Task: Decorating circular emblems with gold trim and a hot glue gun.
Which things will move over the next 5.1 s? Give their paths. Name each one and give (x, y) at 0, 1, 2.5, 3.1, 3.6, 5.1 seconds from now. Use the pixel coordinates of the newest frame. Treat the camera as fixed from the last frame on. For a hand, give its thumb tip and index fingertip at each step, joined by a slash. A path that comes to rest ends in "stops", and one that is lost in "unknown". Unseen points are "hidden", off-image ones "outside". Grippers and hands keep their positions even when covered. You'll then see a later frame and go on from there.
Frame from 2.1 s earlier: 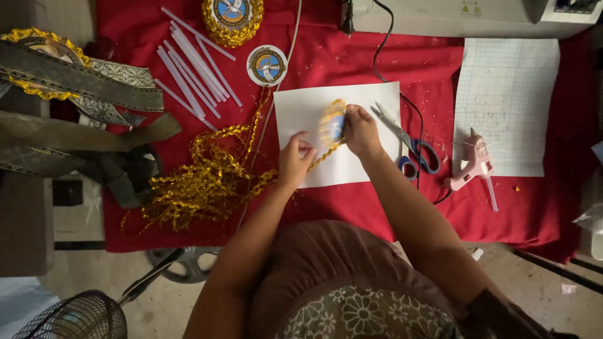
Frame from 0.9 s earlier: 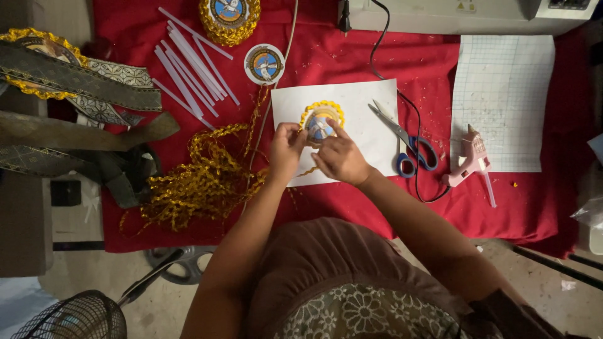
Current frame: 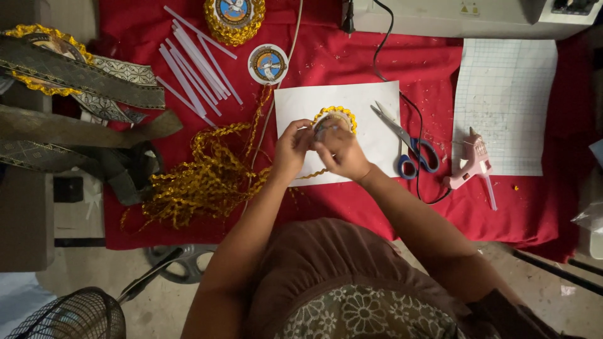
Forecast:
round dove emblem with gold border: (334, 126) (314, 122) (322, 130) stops
pink hot glue gun: (477, 159) (477, 159) (477, 159) (482, 168) (518, 160) (355, 141)
gold braided trim strand: (312, 175) (309, 172) (323, 176) (328, 174) (326, 175) (319, 162)
left hand: (311, 133)/(312, 125) (297, 118)/(295, 118) (314, 160)/(316, 152) (318, 162)/(319, 154) (315, 161)/(317, 154) (308, 146)/(310, 140)
right hand: (318, 144)/(318, 149) (343, 154)/(342, 157) (488, 181)/(484, 181) (481, 179)/(480, 185) (497, 171)/(515, 162) (360, 149)/(360, 151)

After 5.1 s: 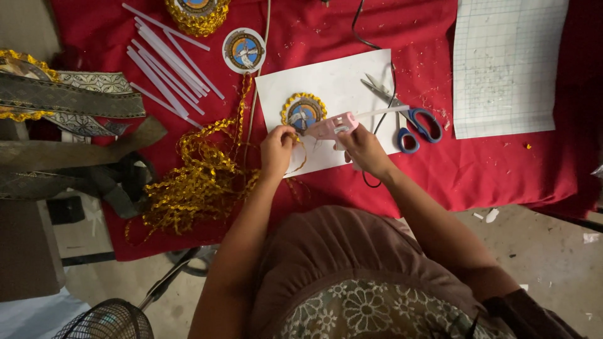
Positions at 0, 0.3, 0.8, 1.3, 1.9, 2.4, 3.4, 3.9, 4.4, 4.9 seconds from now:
pink hot glue gun: (335, 126) (333, 126) (326, 125) (323, 124) (326, 124) (329, 124) (325, 123) (328, 123) (332, 123) (334, 123)
right hand: (341, 134)/(342, 135) (338, 133)/(339, 135) (329, 133)/(334, 134) (326, 131)/(330, 133) (331, 131)/(336, 134) (333, 131)/(339, 135) (328, 129)/(336, 132) (333, 129)/(339, 132) (336, 129)/(343, 131) (337, 129)/(344, 132)

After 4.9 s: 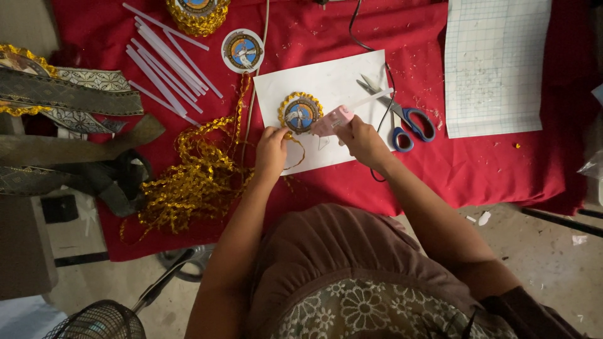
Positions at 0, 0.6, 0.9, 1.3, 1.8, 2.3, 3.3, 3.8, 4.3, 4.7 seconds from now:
pink hot glue gun: (334, 121) (339, 120) (339, 120) (341, 122) (355, 116) (465, 119) (491, 112) stops
gold braided trim strand: (303, 151) (304, 151) (304, 151) (304, 152) (303, 152) (305, 152) (307, 152) (310, 154) (314, 156) (315, 161)
right hand: (338, 128)/(344, 130) (343, 127)/(349, 133) (344, 127)/(350, 133) (344, 128)/(350, 132) (364, 121)/(358, 127) (487, 115)/(459, 124) (504, 112)/(486, 122) (362, 144)/(352, 137) (321, 137)/(317, 130) (309, 143)/(314, 138)

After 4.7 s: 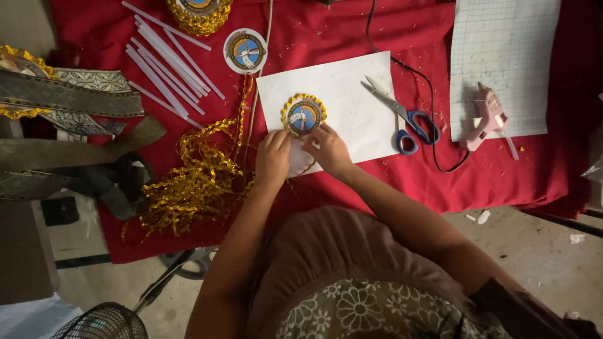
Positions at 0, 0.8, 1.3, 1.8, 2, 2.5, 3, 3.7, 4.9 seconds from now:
gold braided trim strand: (311, 163) (311, 164) (305, 161) (304, 159) (304, 158) (307, 155) (307, 154) (310, 147) (310, 140)
left hand: (288, 143)/(290, 134) (289, 147)/(292, 135) (293, 146)/(293, 136) (291, 145)/(293, 133) (291, 146)/(293, 133) (292, 148)/(297, 134) (294, 141)/(297, 129) (294, 144)/(301, 128) (298, 144)/(303, 126)
right hand: (305, 145)/(310, 140) (314, 138)/(319, 136) (314, 130)/(321, 130) (312, 127)/(320, 128) (312, 126)/(320, 127) (311, 126)/(320, 128) (315, 129)/(321, 126) (312, 125)/(320, 126) (313, 122)/(319, 119)

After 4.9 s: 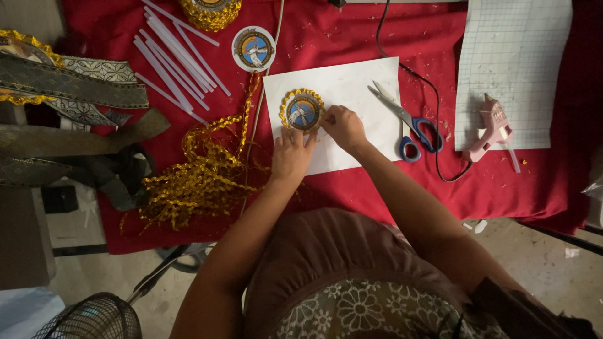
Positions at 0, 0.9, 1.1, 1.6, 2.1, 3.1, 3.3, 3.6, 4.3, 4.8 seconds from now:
round dove emblem with gold border: (302, 111) (301, 111) (301, 112) (300, 114) (299, 112) (315, 128) (314, 128) (315, 121) stops
gold braided trim strand: (318, 141) (317, 141) (314, 144) (313, 145) (311, 147) (325, 190) stops
left hand: (305, 144)/(311, 126) (305, 143)/(312, 127) (301, 142)/(310, 124) (295, 138)/(304, 118) (301, 135)/(312, 119) (300, 124)/(285, 103) (298, 126)/(278, 102) (299, 120)/(276, 92) (380, 163)/(381, 138) (361, 158)/(367, 144)
right hand: (322, 123)/(328, 120) (322, 121)/(329, 119) (322, 121)/(329, 118) (348, 113)/(343, 118) (312, 130)/(308, 120) (368, 130)/(362, 131) (379, 129)/(375, 135) (417, 128)/(407, 139) (407, 123)/(398, 126) (382, 146)/(383, 135)

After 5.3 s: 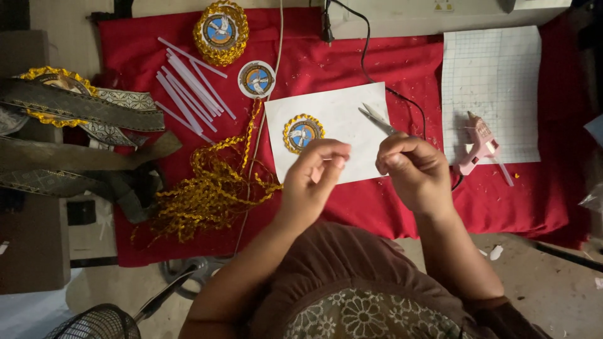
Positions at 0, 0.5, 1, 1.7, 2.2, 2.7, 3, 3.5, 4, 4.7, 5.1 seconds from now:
gold braided trim strand: (278, 186) (278, 186) (278, 186) (278, 186) (278, 186) (278, 186) (278, 186) (278, 186) (278, 186) (278, 186) (260, 133)
left hand: (342, 162)/(350, 156) (358, 169)/(356, 160) (365, 180)/(370, 180) (351, 164)/(344, 156) (330, 160)/(326, 159) (314, 145)/(327, 143) (288, 150)/(304, 137) (332, 181)/(331, 143) (293, 161)/(307, 147) (198, 150)/(201, 154) (261, 181)/(259, 180)
right hand: (388, 158)/(384, 158) (378, 165)/(374, 156) (374, 187)/(379, 168) (372, 199)/(371, 161) (356, 205)/(347, 174) (337, 165)/(338, 139) (343, 145)/(340, 147) (339, 132)/(336, 134) (328, 150)/(322, 142) (401, 145)/(397, 141) (323, 187)/(324, 187)

